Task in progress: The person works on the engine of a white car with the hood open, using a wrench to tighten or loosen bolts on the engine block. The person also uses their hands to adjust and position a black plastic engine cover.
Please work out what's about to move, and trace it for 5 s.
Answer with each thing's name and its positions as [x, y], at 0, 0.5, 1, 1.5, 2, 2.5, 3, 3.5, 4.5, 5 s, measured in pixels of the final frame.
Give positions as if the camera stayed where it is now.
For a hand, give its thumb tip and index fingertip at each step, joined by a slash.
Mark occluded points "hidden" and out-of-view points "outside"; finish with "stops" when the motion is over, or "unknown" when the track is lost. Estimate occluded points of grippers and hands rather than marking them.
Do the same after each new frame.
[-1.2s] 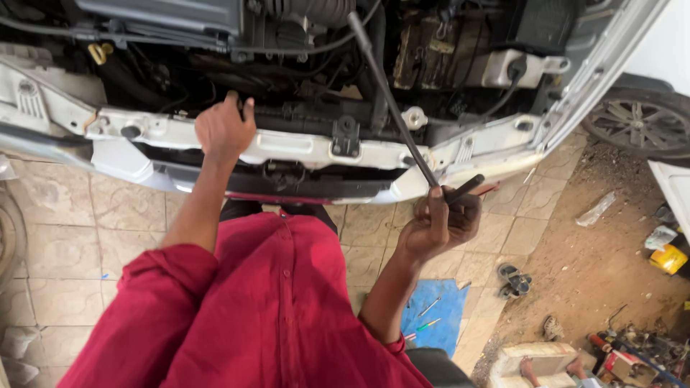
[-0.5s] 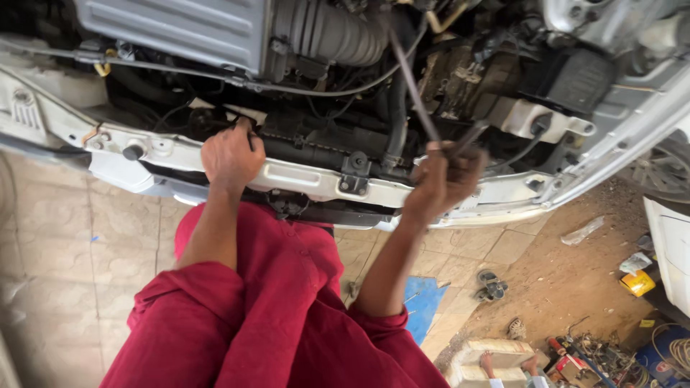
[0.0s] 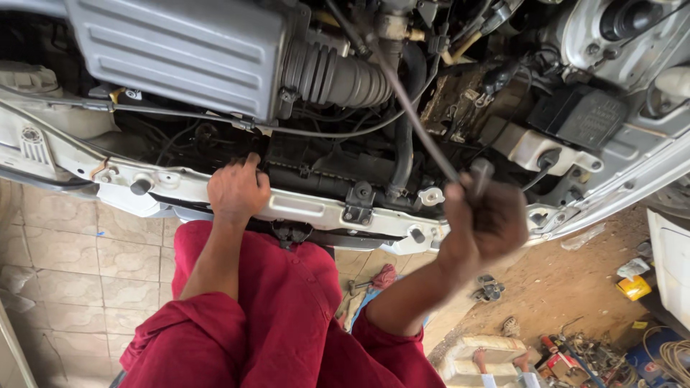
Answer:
metal T-handle socket wrench: [423, 134] [430, 111] [418, 58] [354, 9] [369, 19] [305, 56] [349, 18] [357, 20] [355, 20] [368, 16]
left hand: [257, 173]/[255, 157] [263, 174]/[259, 159] [264, 174]/[262, 158] [267, 171]/[263, 159] [270, 170]/[266, 156] [268, 167]/[264, 153] [269, 170]/[264, 157] [270, 171]/[265, 153] [267, 161]/[263, 148] [267, 160]/[264, 146]
right hand: [472, 189]/[479, 192] [484, 182]/[498, 178] [412, 70]/[418, 58] [363, 14]/outside [398, 24]/outside [339, 57]/[317, 32] [348, 39]/[360, 35] [351, 42]/[361, 49] [349, 38]/[359, 48] [354, 32]/[367, 46]

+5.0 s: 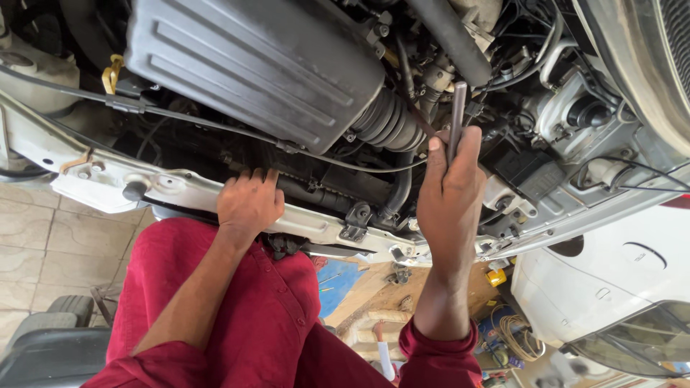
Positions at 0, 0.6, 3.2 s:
metal T-handle socket wrench: [453, 127] [455, 155] hidden
left hand: [274, 188]/[272, 173] [273, 189]/[269, 177] [413, 114]/[408, 122]

